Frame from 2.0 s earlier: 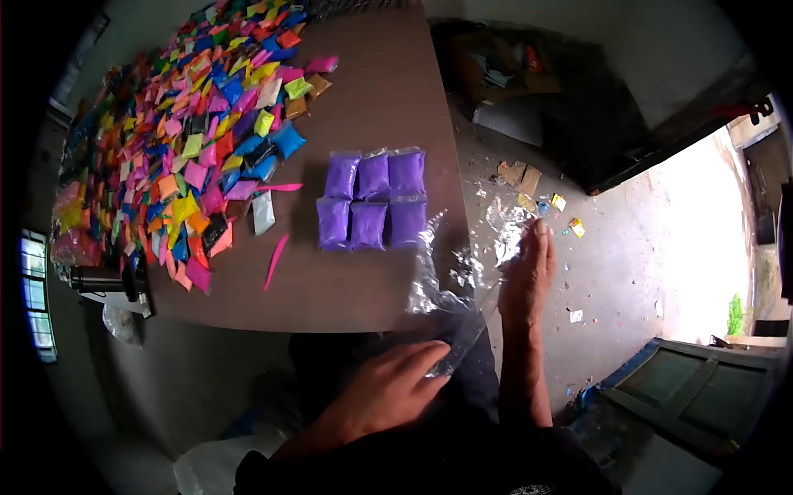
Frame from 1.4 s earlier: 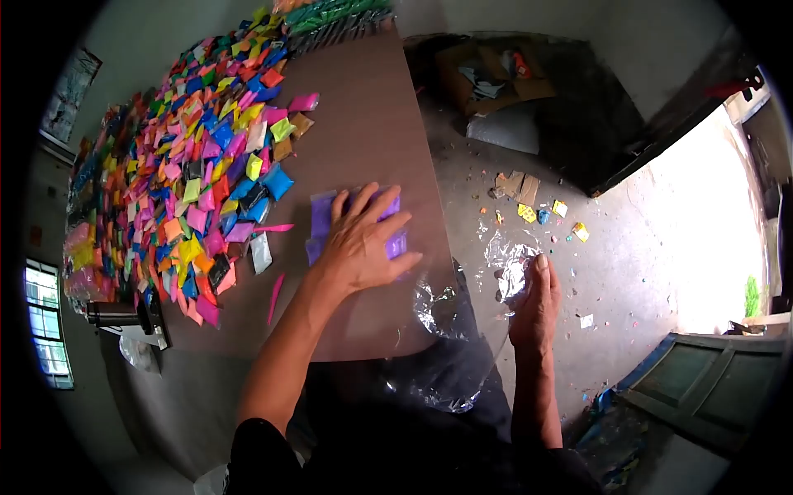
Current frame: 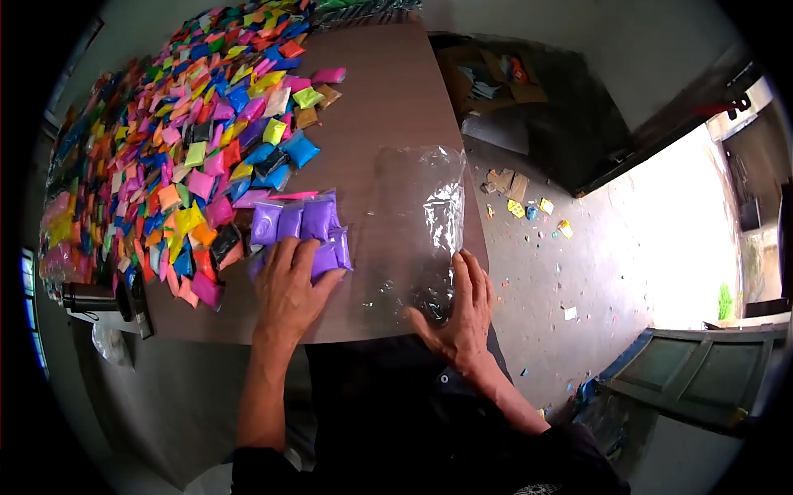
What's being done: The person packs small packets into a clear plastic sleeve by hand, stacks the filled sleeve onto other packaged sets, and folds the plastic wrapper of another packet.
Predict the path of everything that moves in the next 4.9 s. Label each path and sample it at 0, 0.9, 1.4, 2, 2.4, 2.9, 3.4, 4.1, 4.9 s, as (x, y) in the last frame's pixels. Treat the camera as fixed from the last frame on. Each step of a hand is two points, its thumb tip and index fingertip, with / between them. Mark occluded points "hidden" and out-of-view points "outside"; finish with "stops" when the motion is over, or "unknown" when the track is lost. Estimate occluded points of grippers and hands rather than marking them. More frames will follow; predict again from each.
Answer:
clear plastic sleeve: (419, 233) (404, 224) (404, 223) (405, 231) (407, 229) (405, 218) (403, 217) (405, 225) (403, 217)
purple packet: (293, 270) (293, 270) (293, 270) (295, 269) (299, 279) (427, 286) (443, 292) (436, 285) (442, 290)
purple packet: hidden (262, 278) (262, 278) (262, 278) (262, 278) (262, 278) (262, 278) (260, 275) (428, 271)
left hand: (335, 271)/(315, 245) (418, 306)/(423, 292) (428, 311)/(436, 301) (289, 267)/(277, 253) (296, 284)/(284, 257) (417, 294)/(412, 280) (427, 294)/(429, 284) (254, 276)/(243, 262) (424, 279)/(409, 268)
right hand: (409, 310)/(455, 258) (474, 287)/(475, 259) (471, 284)/(464, 261) (464, 282)/(462, 261) stops

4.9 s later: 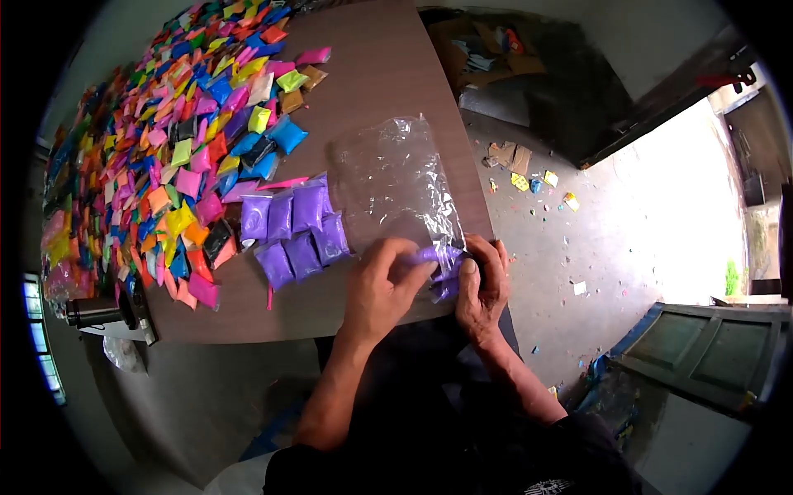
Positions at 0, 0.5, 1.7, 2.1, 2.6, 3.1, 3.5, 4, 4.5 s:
purple packet: (429, 256) (444, 258) (436, 255) (442, 258) (444, 264) stops
purple packet: (274, 264) (274, 264) (393, 243) (436, 241) (449, 245) (444, 245) stops
purple packet: (302, 256) (302, 256) (302, 256) (302, 256) (302, 256) (313, 251) (305, 251) (403, 233) (449, 227)
left hand: (426, 264)/(409, 252) (425, 268)/(429, 249) (378, 258)/(369, 244) (414, 249)/(415, 235) (416, 254)/(424, 243) (327, 265)/(313, 244) (300, 269)/(289, 249) (391, 245)/(388, 220) (429, 234)/(425, 222)
right hand: (465, 260)/(466, 242) (458, 264)/(467, 236) (460, 261)/(466, 236) (462, 258)/(470, 226) (460, 260)/(465, 227) (460, 258)/(464, 227) (460, 259)/(465, 228) (461, 261)/(468, 228) (456, 261)/(466, 221)

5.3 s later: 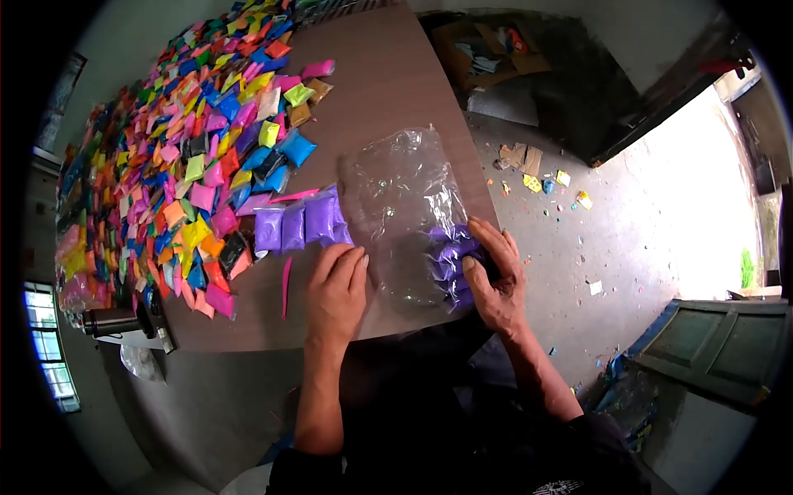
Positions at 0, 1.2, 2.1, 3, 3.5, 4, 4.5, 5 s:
purple packet: (451, 252) (447, 254) (440, 267) stops
purple packet: (449, 234) (447, 234) (442, 250) (445, 247) (443, 243) stops
purple packet: (342, 239) (438, 215) (446, 231) (445, 230) stops
purple packet: (320, 217) (320, 217) (320, 217) (321, 216) (401, 206) (437, 214) stops
left hand: (363, 259)/(360, 248) (418, 222)/(415, 209) (419, 242)/(425, 225) (314, 226)/(315, 189) (381, 219)/(377, 207) (413, 221)/(413, 209) (322, 221)/(315, 207) (255, 241)/(241, 218)
right hand: (468, 265)/(471, 227) (471, 261)/(476, 218) (458, 269)/(460, 221) (459, 260)/(463, 216) (465, 246)/(467, 205) stops

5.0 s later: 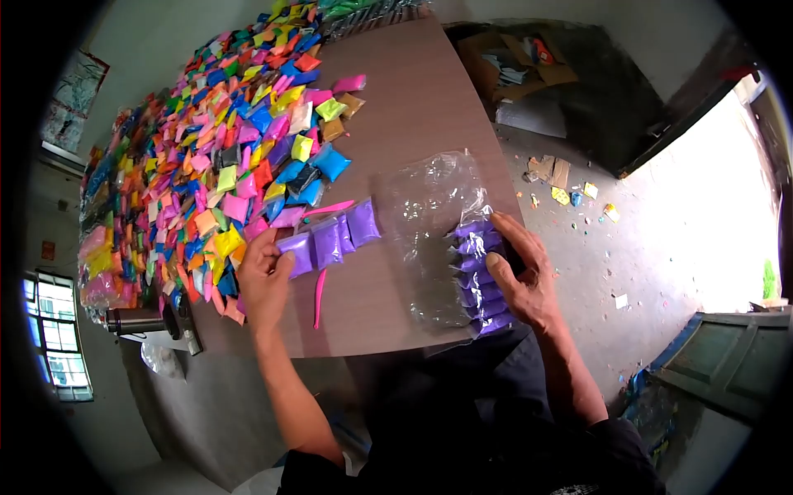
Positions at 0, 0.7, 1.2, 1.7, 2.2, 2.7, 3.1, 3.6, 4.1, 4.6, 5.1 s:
purple packet: (295, 254) (462, 216) (469, 214) stops
purple packet: (327, 244) (327, 244) (327, 244) (335, 237) (341, 258) (446, 203) (467, 199) stops
purple packet: (343, 235) (343, 235) (343, 235) (343, 235) (343, 235) (343, 235) (343, 235) (343, 235) (341, 247) (433, 185) (464, 182)
left hand: (289, 253)/(276, 231) (436, 226)/(434, 220) (443, 225)/(446, 212) (342, 237)/(335, 221) (332, 257)/(323, 241) (428, 208)/(425, 204) (443, 211)/(444, 199) (404, 214)/(399, 199) (336, 242)/(331, 219) (419, 193)/(411, 186) (446, 193)/(442, 182)
right hand: (492, 261)/(496, 219) (489, 264)/(495, 220) (485, 247)/(490, 203) (486, 246)/(491, 204) (487, 245)/(492, 203) (491, 236)/(495, 197) (483, 238)/(489, 194) (484, 238)/(490, 194) (486, 238)/(495, 195) (487, 214)/(491, 179) (482, 218)/(488, 181)

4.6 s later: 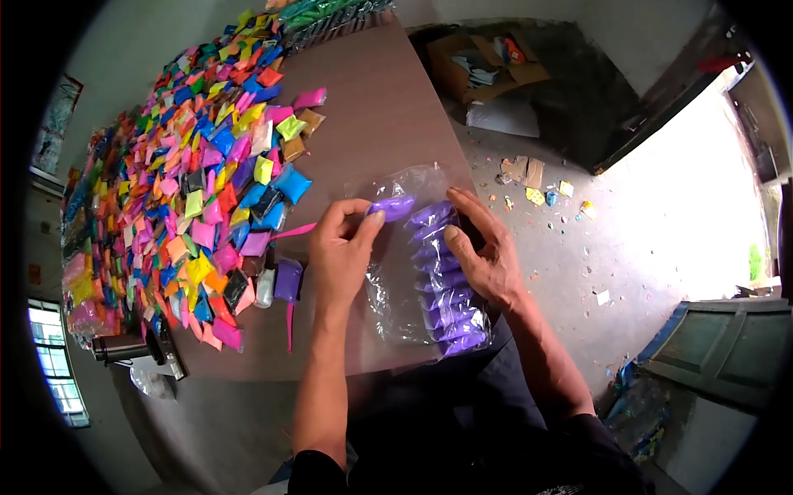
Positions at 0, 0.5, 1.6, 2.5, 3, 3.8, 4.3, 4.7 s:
purple packet: (392, 208) (426, 200) (426, 203) (432, 196) (429, 199) (429, 208) (431, 203) (433, 199)
purple packet: (324, 245) (324, 245) (346, 219) (425, 190) (429, 190) (428, 193) (429, 191) (436, 190)
purple packet: (287, 280) (287, 280) (287, 280) (287, 280) (287, 280) (287, 276) (385, 181) (408, 176)
left hand: (379, 215)/(370, 208) (408, 212)/(403, 201) (336, 227)/(329, 216) (409, 198)/(409, 187) (410, 202)/(410, 187) (294, 271)/(284, 253) (386, 188)/(369, 187) (395, 196)/(390, 188)
right hand: (451, 234)/(454, 196) (445, 238)/(451, 197) (447, 236)/(453, 195) (441, 224)/(449, 184) (441, 225)/(446, 187) (440, 225)/(446, 187) (438, 228)/(445, 189) (454, 195)/(456, 173)

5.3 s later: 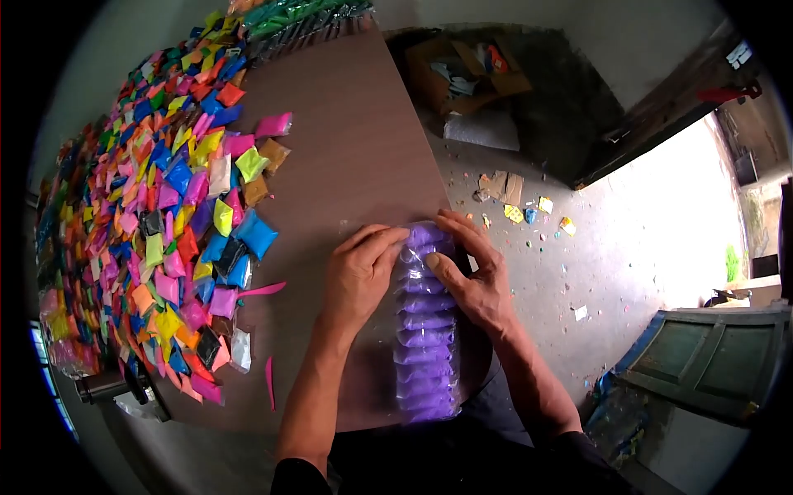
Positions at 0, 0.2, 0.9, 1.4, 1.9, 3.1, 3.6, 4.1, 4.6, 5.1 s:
clear plastic sleeve: (409, 319) (406, 321) (389, 365) (357, 382) (352, 384) (346, 387) (342, 399) (350, 384) stops
left hand: (395, 246)/(401, 230) (402, 243)/(405, 229) (374, 409)/(350, 388) (339, 400)/(323, 386) (352, 403)/(325, 381) (305, 399)/(294, 391) (307, 407)/(296, 400) (336, 394)/(329, 395) (332, 390)/(326, 393) (335, 390)/(328, 387)
right hand: (431, 261)/(439, 222) (431, 258)/(439, 221) (465, 318)/(475, 303) (455, 381)/(463, 358) (412, 389)/(402, 363) (393, 379)/(386, 373) (385, 388)/(375, 371) (374, 381)/(367, 371) (361, 401)/(342, 387) (377, 427)/(352, 409)

